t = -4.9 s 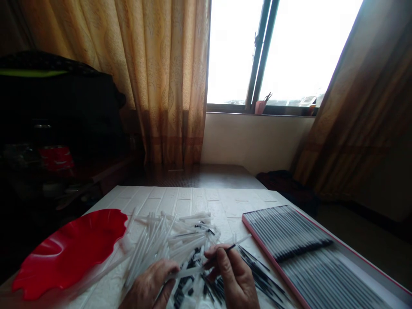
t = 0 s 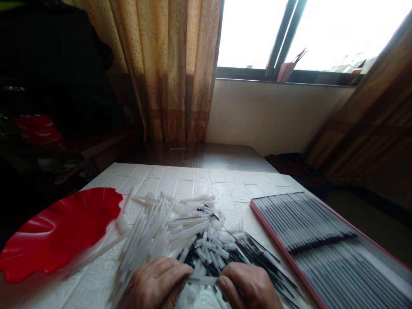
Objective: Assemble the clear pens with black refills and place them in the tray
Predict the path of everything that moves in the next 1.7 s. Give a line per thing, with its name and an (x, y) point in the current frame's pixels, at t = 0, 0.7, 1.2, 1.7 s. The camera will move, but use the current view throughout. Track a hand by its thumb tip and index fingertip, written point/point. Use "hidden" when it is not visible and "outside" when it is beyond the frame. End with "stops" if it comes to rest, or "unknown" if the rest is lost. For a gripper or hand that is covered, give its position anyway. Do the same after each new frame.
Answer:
clear pen barrel: (198, 280) (196, 273) (196, 272) (194, 270)
left hand: (182, 282)/(193, 273) (180, 281)/(191, 270) (179, 278)/(190, 268) (177, 273)/(185, 256)
right hand: (222, 277)/(226, 295) (219, 277)/(219, 278) (221, 276)/(219, 277) (222, 272)/(217, 275)

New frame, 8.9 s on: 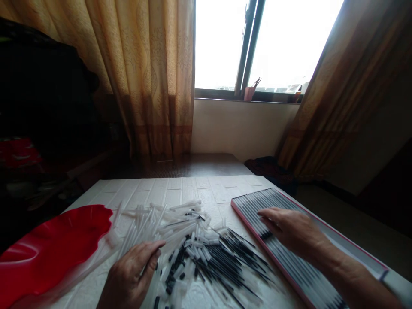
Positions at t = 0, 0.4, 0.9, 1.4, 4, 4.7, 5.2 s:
clear pen barrel: hidden hidden hidden (154, 242) (180, 281) (156, 259) (173, 268)
left hand: (158, 256)/(164, 244) (155, 249)/(160, 241) (159, 251)/(164, 246) (159, 253)/(156, 258) (180, 290)/(185, 297) (156, 262)/(169, 262) (171, 273)/(182, 262)
right hand: (264, 218)/(257, 219) (219, 225)/(218, 234) (233, 242)/(227, 242) (230, 232)/(227, 232) (195, 251)/(194, 265) (201, 260)/(197, 270) (203, 272)/(198, 275)

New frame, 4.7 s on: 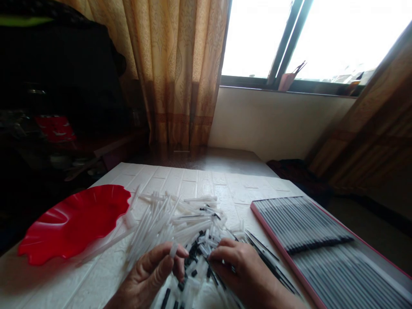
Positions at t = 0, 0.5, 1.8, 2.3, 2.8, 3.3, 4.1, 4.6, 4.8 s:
clear pen barrel: (172, 253) (187, 264) (193, 270) (192, 270) (194, 274) (193, 273) (194, 280) stops
black pen tip: hidden hidden (205, 268) (203, 268) (203, 269) (204, 270) (205, 279) stops
left hand: (172, 258)/(184, 258) (185, 269)/(197, 260) (187, 279)/(198, 266) (186, 276)/(198, 265) (188, 279)/(197, 271) (188, 279)/(197, 271) (189, 285)/(195, 282) (188, 281)/(192, 282) (190, 283)/(192, 287)
right hand: (216, 260)/(211, 270) (215, 272)/(210, 274) (208, 273)/(204, 271) (205, 267)/(199, 271) (204, 265)/(208, 280) (204, 264)/(205, 275) (203, 269)/(214, 296) (202, 273)/(200, 277) (202, 274)/(208, 287)

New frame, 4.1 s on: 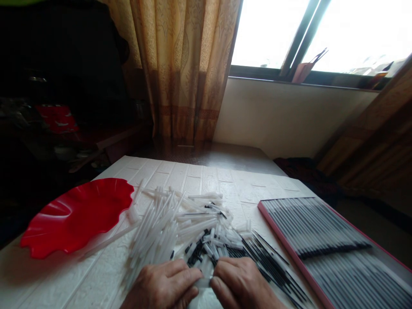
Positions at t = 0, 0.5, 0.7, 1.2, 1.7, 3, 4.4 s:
clear pen barrel: (200, 283) (198, 280) (200, 281) (197, 275) (199, 275) (197, 271) (190, 259)
black pen tip: (211, 282) (210, 279) (210, 279) (209, 273) (210, 273) (209, 270) hidden
left hand: (194, 289)/(200, 285) (194, 285)/(197, 284) (196, 286)/(197, 288) (194, 282)/(199, 280) (192, 280)/(199, 276) (190, 278)/(199, 271) (184, 266)/(193, 261)
right hand: (210, 273)/(221, 301) (209, 277)/(206, 280) (208, 278)/(214, 290) (212, 281)/(210, 283) (211, 274)/(207, 280) (210, 271)/(204, 273) (234, 234)/(232, 240)

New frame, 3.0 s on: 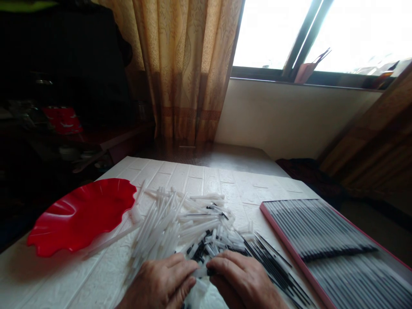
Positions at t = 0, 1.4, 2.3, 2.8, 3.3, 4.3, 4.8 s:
clear pen barrel: (199, 272) (192, 260) (177, 241) (163, 224) (173, 233) (191, 251) (196, 261)
black pen tip: (210, 271) hidden (196, 191) (91, 225) stops
left hand: (192, 278)/(201, 272) (186, 266)/(194, 262) (177, 243)/(182, 237) (156, 232)/(169, 231) (173, 240)/(179, 236) (188, 260)/(192, 254) (190, 269)/(199, 263)
right hand: (211, 272)/(206, 274) (236, 235)/(234, 241) (196, 192)/(198, 187) (164, 180)/(159, 178) (215, 257)/(207, 264) (216, 256)/(212, 259) (215, 253)/(206, 255)

